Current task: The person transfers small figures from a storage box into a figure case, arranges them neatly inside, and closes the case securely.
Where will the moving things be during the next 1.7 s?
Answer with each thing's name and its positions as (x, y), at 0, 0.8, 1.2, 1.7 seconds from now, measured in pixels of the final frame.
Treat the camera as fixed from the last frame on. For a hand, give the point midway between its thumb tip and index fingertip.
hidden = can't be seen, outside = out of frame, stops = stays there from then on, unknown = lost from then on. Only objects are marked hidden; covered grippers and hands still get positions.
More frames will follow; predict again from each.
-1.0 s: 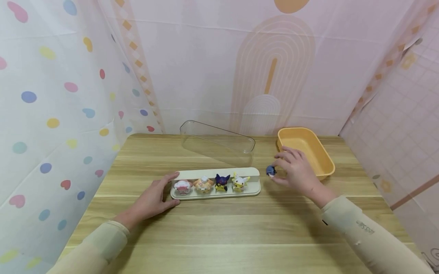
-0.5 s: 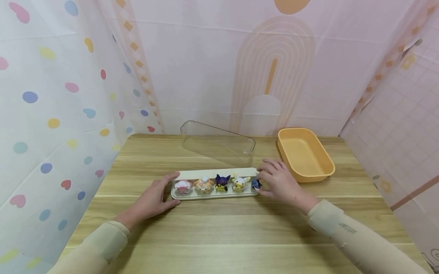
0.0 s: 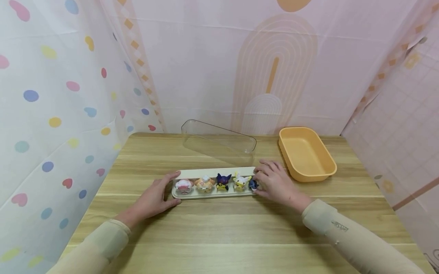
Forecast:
left hand: (171, 186) (171, 186) (171, 186) (158, 158)
right hand: (244, 185) (246, 183) (260, 164) (256, 150)

